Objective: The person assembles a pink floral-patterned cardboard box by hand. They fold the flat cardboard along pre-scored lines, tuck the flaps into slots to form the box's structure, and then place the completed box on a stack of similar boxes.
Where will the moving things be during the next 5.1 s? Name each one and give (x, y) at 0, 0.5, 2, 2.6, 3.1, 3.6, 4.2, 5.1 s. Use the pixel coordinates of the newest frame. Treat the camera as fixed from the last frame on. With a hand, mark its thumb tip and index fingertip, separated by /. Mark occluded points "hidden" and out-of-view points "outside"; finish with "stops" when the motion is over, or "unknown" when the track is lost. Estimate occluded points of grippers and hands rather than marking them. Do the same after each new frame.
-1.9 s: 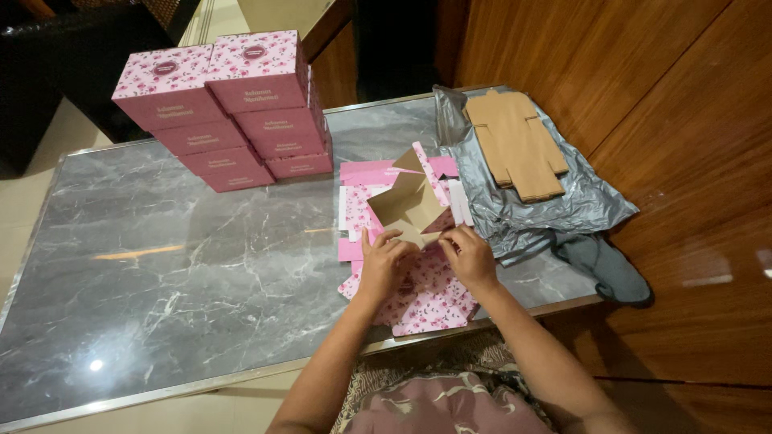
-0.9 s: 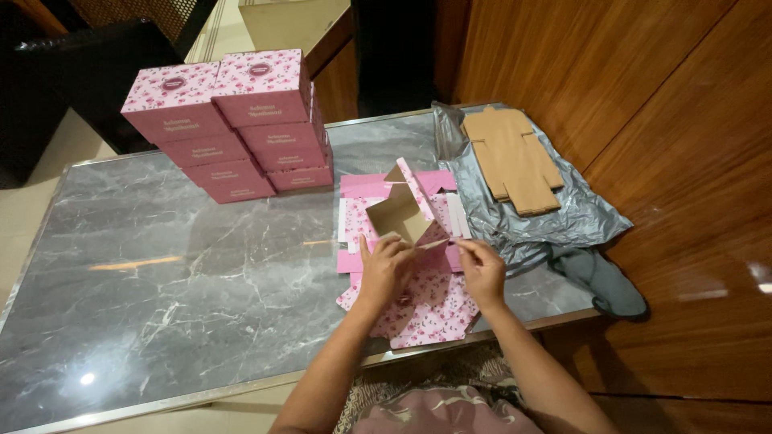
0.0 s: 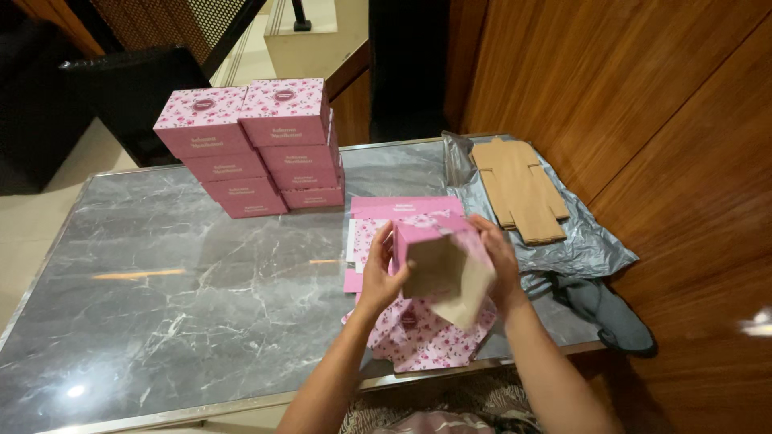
pink floral cardboard box: (439, 263) (430, 282) (439, 272) (451, 273) (452, 263) (442, 283) (436, 278) (431, 281)
left hand: (413, 264)/(393, 224) (410, 291)/(397, 269) (424, 255)/(443, 266) (439, 265)/(462, 282) (448, 281)/(465, 269) (378, 282)/(363, 251) (403, 279)/(385, 251) (396, 274)/(397, 274)
right hand: (486, 234)/(471, 219) (456, 282)/(458, 259) (460, 293)/(458, 286) (466, 284)/(466, 284) (479, 270)/(495, 240) (484, 292)/(484, 277) (473, 287)/(475, 262) (461, 281)/(469, 258)

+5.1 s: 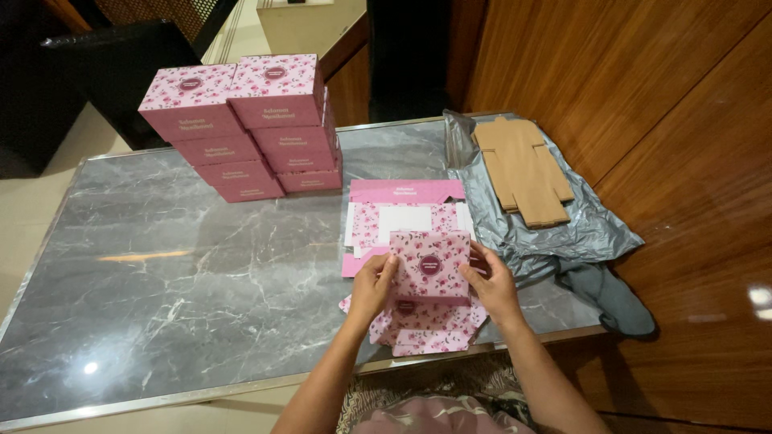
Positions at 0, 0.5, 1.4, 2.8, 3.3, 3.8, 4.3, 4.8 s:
pink floral cardboard box: (429, 266) (430, 264) (428, 260) (411, 254) (417, 258) (421, 260) (423, 260) (417, 263)
left hand: (394, 260)/(395, 260) (395, 254)/(391, 266) (401, 285)/(387, 242) (377, 248)/(374, 222) (397, 265)/(382, 223) (404, 265)/(385, 222) (406, 263)/(390, 224) (398, 266)/(382, 226)
right hand: (460, 266)/(469, 243) (460, 264)/(465, 245) (463, 281)/(476, 254) (449, 278)/(454, 236) (458, 271)/(460, 244) (465, 273)/(467, 245) (462, 279)/(469, 242) (450, 284)/(455, 249)

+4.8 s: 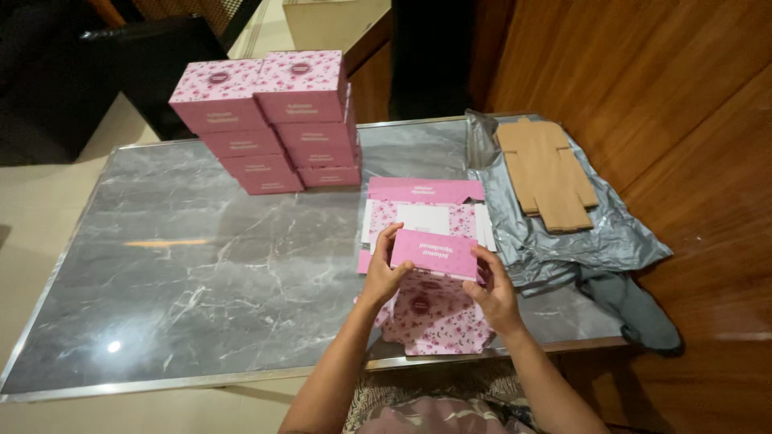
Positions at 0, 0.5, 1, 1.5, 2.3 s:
pink floral cardboard box: (434, 263) (410, 268) (361, 229) (192, 65) (192, 60)
left hand: (415, 264)/(401, 224) (376, 236)/(375, 223) (343, 261)/(319, 227) (178, 98)/(124, 70) (164, 118)/(102, 116)
right hand: (466, 285)/(474, 250) (437, 286)/(458, 243) (400, 242)/(404, 224) (262, 97)/(257, 73) (300, 91)/(296, 77)

